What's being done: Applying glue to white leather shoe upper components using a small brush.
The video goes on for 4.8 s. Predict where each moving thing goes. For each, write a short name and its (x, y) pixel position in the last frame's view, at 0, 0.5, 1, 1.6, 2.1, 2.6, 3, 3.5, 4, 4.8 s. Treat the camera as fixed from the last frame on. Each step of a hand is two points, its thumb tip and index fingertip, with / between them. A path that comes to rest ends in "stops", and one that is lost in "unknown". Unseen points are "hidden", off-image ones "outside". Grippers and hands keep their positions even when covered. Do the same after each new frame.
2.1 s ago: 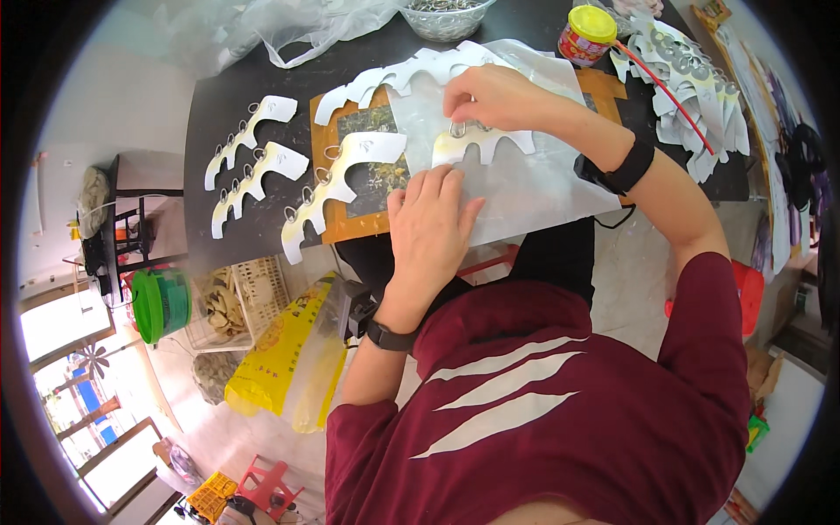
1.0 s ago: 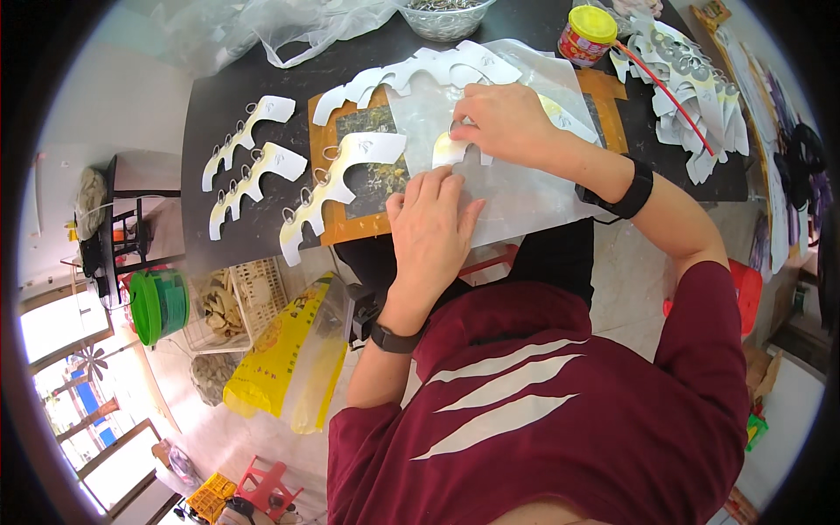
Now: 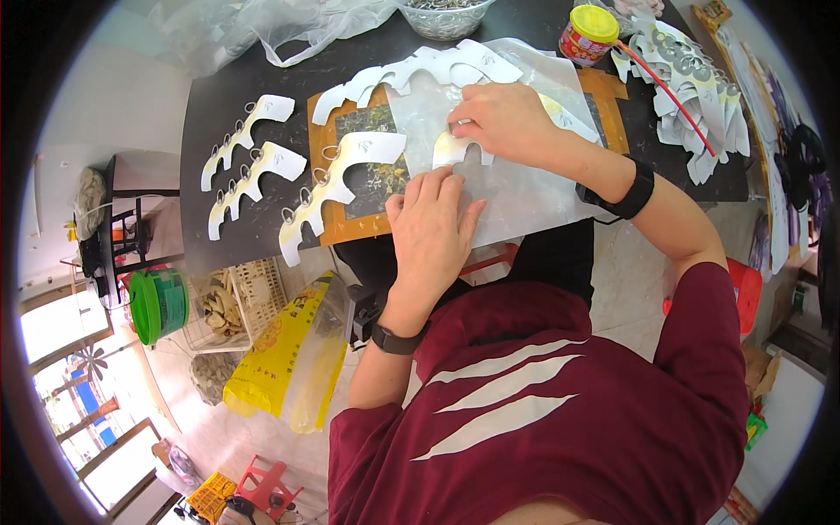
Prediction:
white scalloped leather piece with metal rings: (483, 147) (483, 147) (532, 129) (533, 126) (528, 118) (367, 72) (265, 70) (292, 68) (280, 76) (280, 76)
plain white scalloped leather piece: (438, 62) (438, 62) (438, 62) (438, 62) (438, 62) (438, 62) (438, 62) (438, 62) (428, 63) (531, 113)
small oval metal ring: (458, 126) (459, 127) (448, 128) (452, 116) (450, 106) (309, 72) hidden hidden hidden hidden
left hand: (476, 206)/(461, 181) (455, 203)/(442, 174) (422, 171)/(415, 164) (434, 155)/(437, 132) (429, 149)/(424, 119) (283, 121)/(287, 92) (227, 95)/(228, 75) (230, 99)/(230, 84) (346, 92)/(329, 87) (472, 97)/(447, 77)
right hand: (461, 131)/(457, 124) (480, 80)/(477, 79) (577, 111)/(573, 115) (579, 108)/(576, 101) (590, 101)/(587, 93) (476, 15)/(468, 9) (328, 27)/(324, 29) (361, 21)/(363, 23) (486, 69)/(496, 54) (593, 104)/(594, 86)

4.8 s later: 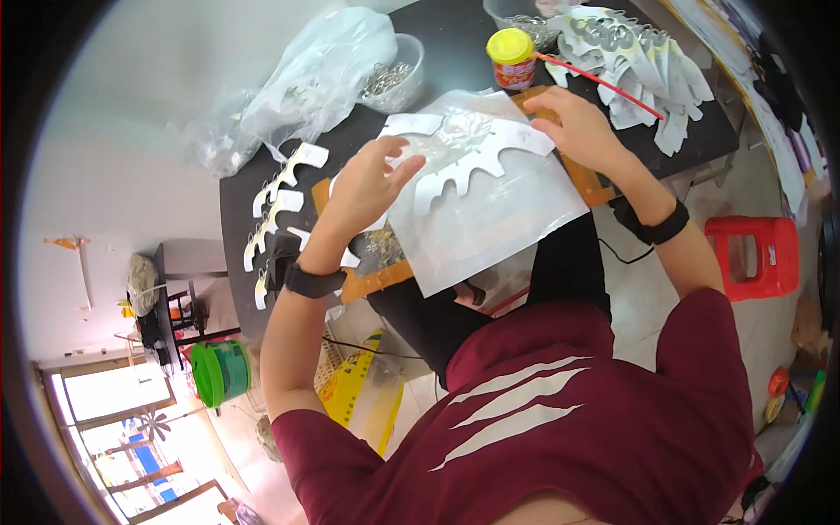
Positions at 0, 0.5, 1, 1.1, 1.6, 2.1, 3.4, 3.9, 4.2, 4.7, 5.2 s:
red-handled glue brush: (598, 81) (598, 81) (602, 61) (603, 60) (607, 49) (603, 3) outside (602, 12) (619, 29) (654, 15) (717, 5)
left hand: (420, 161)/(403, 148) (518, 68)/(497, 36) (511, 66)/(515, 32) (511, 66)/(515, 31) (499, 58)/(496, 30) (498, 60)/(494, 31) (498, 58)/(494, 28) (499, 59)/(494, 28) (499, 59)/(494, 28) (498, 57)/(491, 28) (510, 65)/(497, 31)
right hand: (535, 123)/(532, 106) (578, 85)/(578, 66) (584, 55)/(574, 53) (586, 54)/(576, 53) (614, 43)/(602, 46) (585, 1)/(584, 7) outside (592, 4)/(591, 11) (612, 24)/(606, 25) (661, 21)/(647, 8) outside

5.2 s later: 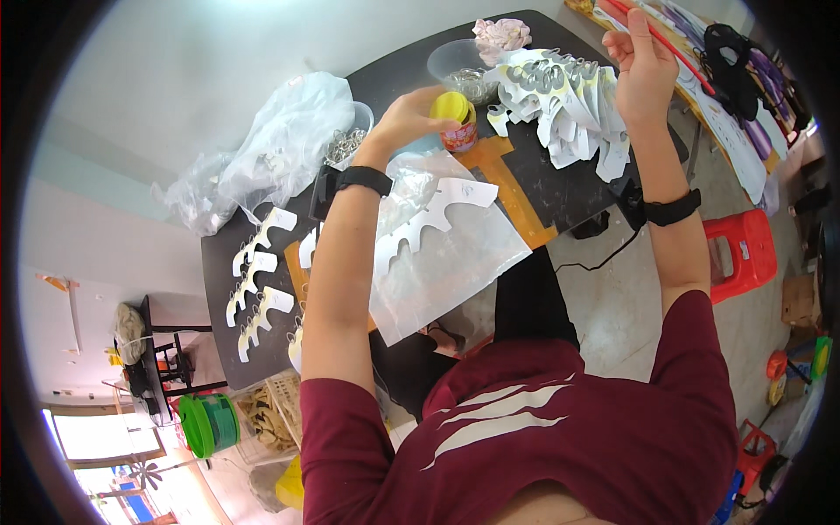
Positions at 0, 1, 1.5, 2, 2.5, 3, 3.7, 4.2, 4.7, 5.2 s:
red-handled glue brush: (637, 21) (528, 180) (520, 181) (523, 176) (521, 179) (531, 188) (523, 185) (520, 182) (516, 198) (519, 197)
left hand: (454, 123)/(442, 89) (466, 257)/(450, 224) (465, 253)/(450, 222) (465, 253)/(451, 223) (463, 253)/(450, 222) (462, 259)/(451, 228) (460, 262)/(448, 236) stops
right hand: (633, 11)/(611, 8) (525, 182)/(519, 175) (517, 181)/(514, 178) (516, 179)/(513, 174) (517, 180)/(515, 178) (522, 189)/(518, 185) (516, 185)/(511, 183) (513, 184)/(511, 181) (508, 199)/(505, 198) (511, 197)/(507, 195)

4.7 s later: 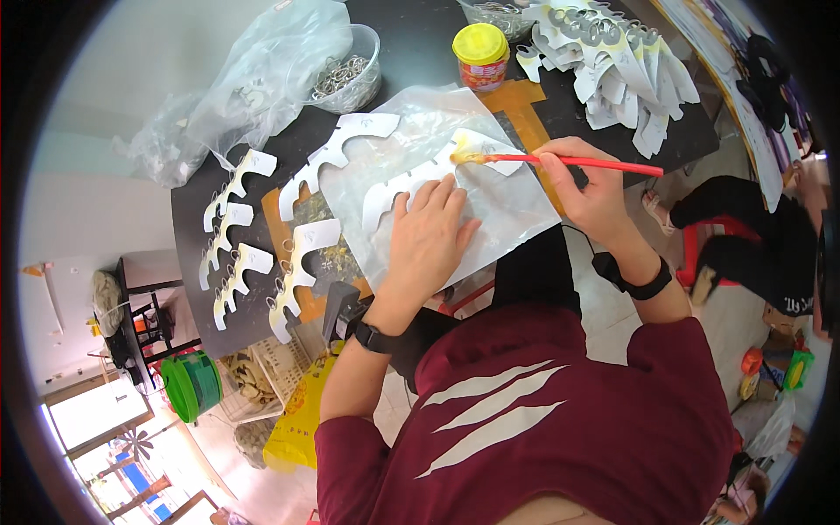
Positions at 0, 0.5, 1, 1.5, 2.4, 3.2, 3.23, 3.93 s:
red-handled glue brush: (556, 159) (560, 157) (554, 150) (549, 160) (564, 144) (565, 154) (563, 155) (521, 166)
left hand: (472, 223)/(462, 194) (471, 224)/(461, 194) (472, 226)/(462, 195) (473, 226)/(461, 195) (472, 225)/(462, 194) (471, 225)/(462, 194) (471, 225)/(462, 193) (449, 239)/(439, 201)
right hand: (547, 158)/(543, 156) (550, 157)/(545, 153) (543, 148)/(538, 143) (541, 159)/(536, 155) (554, 141)/(551, 138) (552, 152)/(552, 147) (547, 156)/(546, 151) (509, 168)/(507, 163)

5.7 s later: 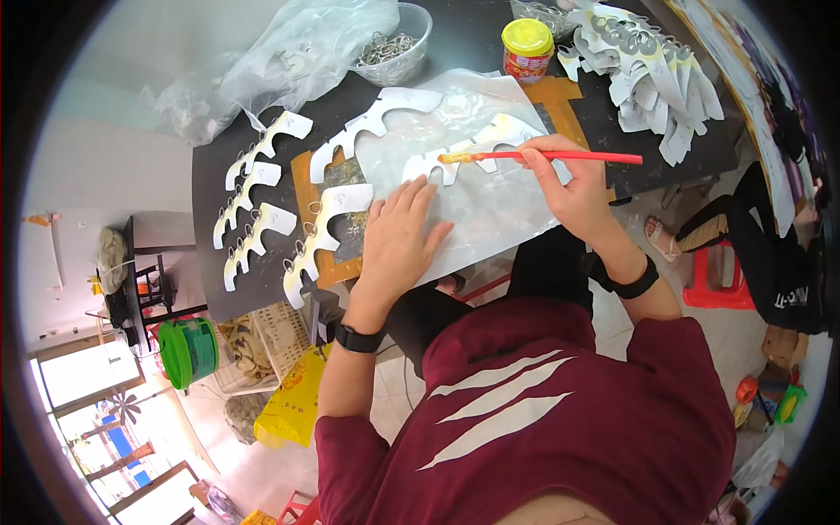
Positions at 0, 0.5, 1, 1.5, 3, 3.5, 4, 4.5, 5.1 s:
red-handled glue brush: (541, 155) (538, 173) (529, 184) (507, 183) (590, 145) (667, 86) (673, 33) (567, 1) (636, 30)
yellow glue can lid: (526, 37) (526, 37) (526, 37) (526, 37) (526, 37) (526, 37) (515, 30) (506, 26) (506, 24)
left hand: (445, 224)/(431, 184) (443, 226)/(430, 190) (441, 229)/(427, 195) (441, 229)/(428, 194) (441, 228)/(428, 197) (492, 86)/(465, 62) (523, 47)/(485, 19) (512, 39)/(476, 21) (515, 38)/(477, 24)
right hand: (528, 155)/(524, 151) (533, 176)/(525, 167) (535, 195)/(518, 186) (507, 191)/(491, 182) (594, 144)/(584, 138) (696, 95)/(682, 83) (657, 29)/(655, 22) (549, 2)/(554, 5) (632, 13)/(631, 22)

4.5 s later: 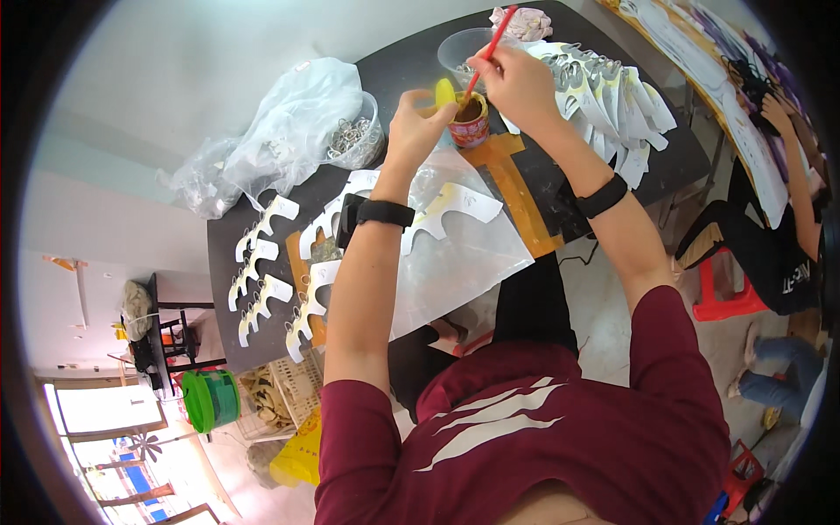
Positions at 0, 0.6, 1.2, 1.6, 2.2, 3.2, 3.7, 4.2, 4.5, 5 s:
red-handled glue brush: (486, 58) (554, 66) (591, 57) (605, 9) outside (515, 19) (506, 27) (463, 65) (429, 117) (456, 199)
yellow glue can lid: (445, 94) (444, 94) (443, 92) (444, 93) (460, 103) stops
left hand: (451, 107)/(421, 94) (452, 106)/(423, 97) (452, 105)/(424, 97) (453, 105)/(425, 96) (455, 119)/(439, 105) (522, 287)/(522, 251) (531, 301)/(533, 270) (508, 307)/(509, 279) (449, 327)/(445, 301) (404, 293)/(386, 268)
right hand: (468, 66)/(476, 65) (545, 50)/(550, 58) (598, 51)/(593, 49) (631, 20)/(613, 13) outside (545, 13)/(529, 20) (537, 20)/(520, 21) (490, 54)/(478, 60) (471, 109)/(459, 109) (466, 190)/(463, 189)

